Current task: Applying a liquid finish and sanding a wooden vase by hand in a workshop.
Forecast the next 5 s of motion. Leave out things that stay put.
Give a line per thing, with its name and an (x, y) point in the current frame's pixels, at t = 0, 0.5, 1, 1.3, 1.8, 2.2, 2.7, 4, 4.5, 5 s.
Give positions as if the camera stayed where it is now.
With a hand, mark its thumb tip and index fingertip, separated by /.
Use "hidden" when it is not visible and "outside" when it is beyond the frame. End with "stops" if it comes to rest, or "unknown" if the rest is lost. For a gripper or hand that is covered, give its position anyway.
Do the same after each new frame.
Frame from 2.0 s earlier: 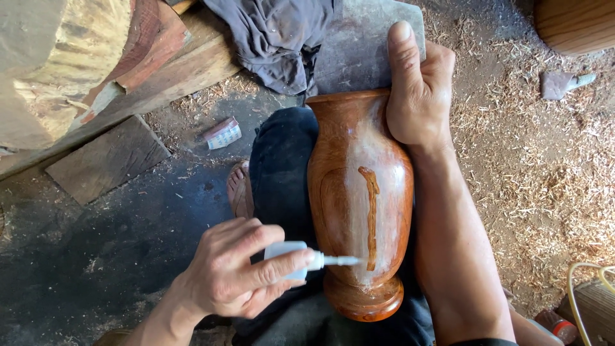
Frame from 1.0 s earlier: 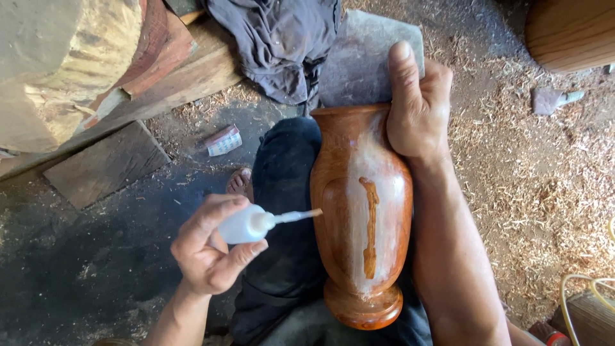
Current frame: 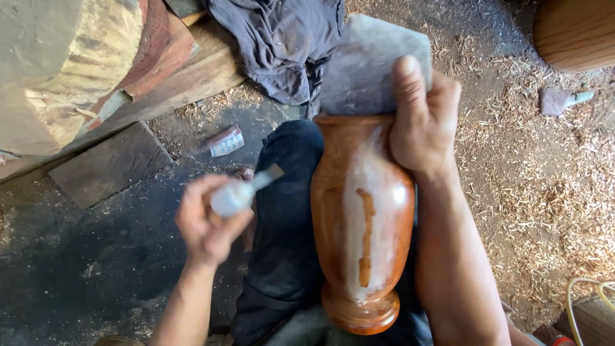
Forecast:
glossy wooden vase: (362, 221) (366, 210) (365, 211) (353, 204) (353, 204) (353, 204) (353, 204) (358, 229) stops
small white squeeze bottle with nozzle: (234, 197) (204, 176) (199, 190) (196, 192) stops
gray sandpaper sheet: (373, 65) (390, 60) (442, 41) (544, 193) (389, 259) (376, 214) (352, 283) (459, 230) (432, 221) (426, 220)
left hand: (245, 215)/(225, 178) (210, 184)/(198, 173) (211, 186)/(188, 187) (204, 201)/(173, 196) (382, 268)/(386, 248) (358, 192)/(334, 216) (343, 274)/(325, 296) (389, 105)/(354, 115) (419, 112)/(387, 131) (407, 97)/(393, 113)
right hand: (407, 66)/(389, 99) (444, 62)/(415, 98) (464, 72)/(446, 74) (566, 213)/(578, 185) (392, 243)/(405, 216) (367, 208)/(408, 192) (350, 285)/(381, 287) (455, 242)/(465, 219) (428, 233)/(430, 213) (421, 234)/(422, 209)

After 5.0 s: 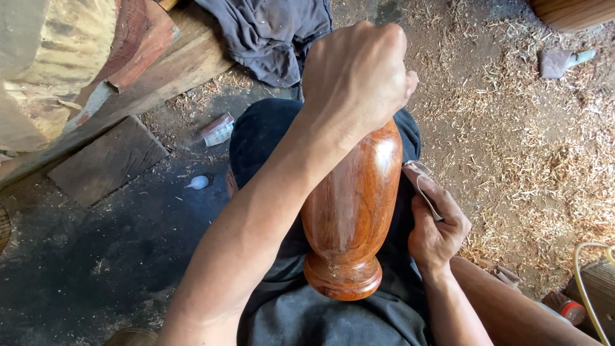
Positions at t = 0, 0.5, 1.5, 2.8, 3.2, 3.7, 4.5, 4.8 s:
glossy wooden vase: (352, 197) (356, 197) (330, 196) (334, 182) (334, 187) (305, 210) (324, 196) (315, 204)
gray sandpaper sheet: (423, 189) (386, 248) (371, 148) (325, 225) (318, 222) (320, 173) (309, 226) (333, 165)
left hand: (395, 61)/(381, 78) (390, 47)/(393, 69) (392, 67)/(356, 89) (358, 82)/(343, 88) (365, 87)/(347, 100) (377, 87)/(349, 101) (400, 89)/(360, 106) (383, 86)/(350, 104)
right hand: (419, 204)/(418, 179) (380, 275)/(368, 262) (352, 196)/(342, 178) (327, 251)/(317, 227) (326, 244)/(320, 241) (324, 215)/(310, 200) (323, 248)/(311, 223) (332, 218)/(316, 200)

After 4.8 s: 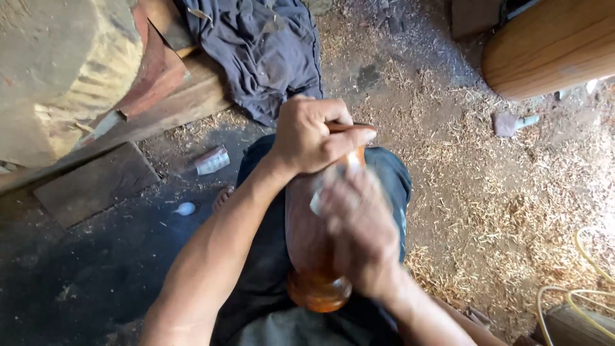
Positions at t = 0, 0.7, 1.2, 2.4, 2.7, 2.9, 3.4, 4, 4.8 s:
glossy wooden vase: (315, 219) (319, 214) (322, 207) (324, 210) (323, 215) (325, 213) (327, 220) (336, 233) (332, 204)
gray sandpaper sheet: (329, 190) (303, 213) (330, 228) (298, 268) (313, 223) (315, 231) (321, 272) (323, 229) (336, 267)
left hand: (368, 130)/(343, 143) (365, 129)/(338, 138) (338, 129)/(332, 131) (340, 136)/(332, 137) (343, 124)/(316, 144) (336, 123)/(320, 147) (305, 119)/(312, 133) (333, 241)/(336, 218) (337, 284)/(341, 258)
right hand: (327, 235)/(314, 220) (303, 255)/(295, 230) (332, 259)/(325, 236) (298, 288)/(290, 278) (314, 254)/(306, 237) (317, 259)/(311, 243) (320, 316)/(316, 296) (371, 173)/(372, 125) (349, 81)/(348, 103)

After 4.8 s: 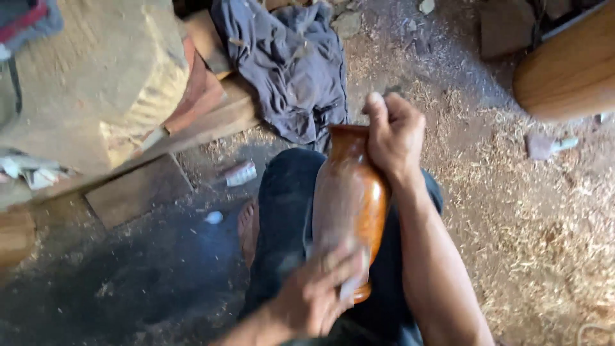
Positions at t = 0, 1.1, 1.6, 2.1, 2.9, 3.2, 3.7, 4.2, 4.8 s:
glossy wooden vase: (349, 210) (353, 205) (351, 204) (353, 216) (354, 204) (353, 196) (353, 206) (350, 195) (348, 213)
gray sandpaper sheet: (351, 271) (351, 238) (361, 270) (369, 192) (363, 187) (361, 220) (363, 173) (358, 252) (328, 172)
left hand: (350, 288)/(355, 263) (354, 252)/(365, 221) (355, 281)/(359, 268) (364, 230)/(374, 207) (357, 214)/(376, 193) (354, 242)/(360, 230) (365, 215)/(371, 200) (358, 279)/(360, 268) (329, 191)/(340, 170)
right hand: (369, 95)/(367, 115) (390, 82)/(374, 84) (387, 80)/(373, 83) (393, 84)/(374, 80) (372, 71)/(355, 73) (404, 78)/(370, 86) (395, 77)/(368, 86) (376, 75)/(360, 85) (378, 96)/(361, 97)

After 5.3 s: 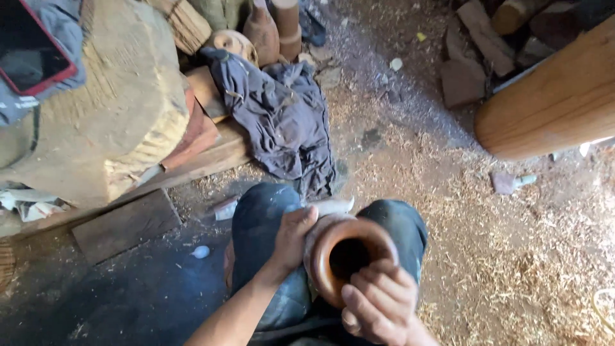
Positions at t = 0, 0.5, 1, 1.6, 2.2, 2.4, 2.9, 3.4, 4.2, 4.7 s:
glossy wooden vase: (346, 255) (339, 261) (339, 261) (341, 201) (367, 211) (368, 208) (381, 209) (367, 204) stops
gray sandpaper sheet: (329, 207) (296, 198) (510, 229) (419, 266) (397, 283) (412, 276) (410, 276) (403, 272) (417, 257) (406, 260)
left hand: (314, 212)/(329, 214) (288, 222)/(301, 195) (329, 298)/(331, 222) (394, 278)/(409, 222) (405, 275)/(425, 234) (404, 274)/(421, 243) (416, 276)/(430, 241) (407, 267)/(417, 239) (403, 272)/(431, 228) (404, 268)/(425, 230)
right hand: (343, 311)/(345, 290) (465, 263)/(456, 244) (505, 243)/(530, 252) (414, 272)/(421, 235) (390, 262)/(387, 249) (394, 249)/(414, 252) (389, 251)/(406, 240) (383, 246)/(396, 235) (395, 236)/(420, 232) (397, 233)/(408, 233)

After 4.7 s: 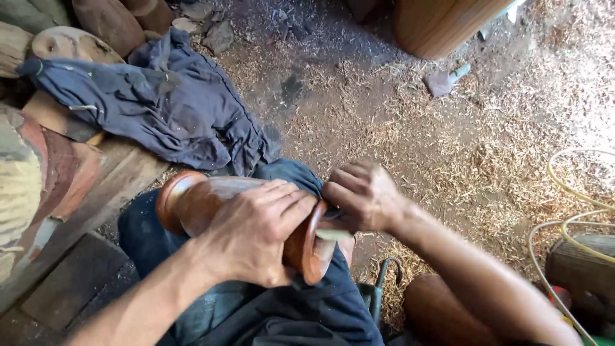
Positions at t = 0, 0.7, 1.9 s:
glossy wooden vase: (233, 211) (230, 214) (266, 209)
gray sandpaper sheet: (332, 234) (351, 253) (379, 207)
left hand: (309, 258)/(318, 208) (301, 263)/(319, 202) (301, 258)/(319, 162)
right hand: (316, 208)/(328, 203) (324, 230)/(327, 221) (368, 202)/(376, 203)

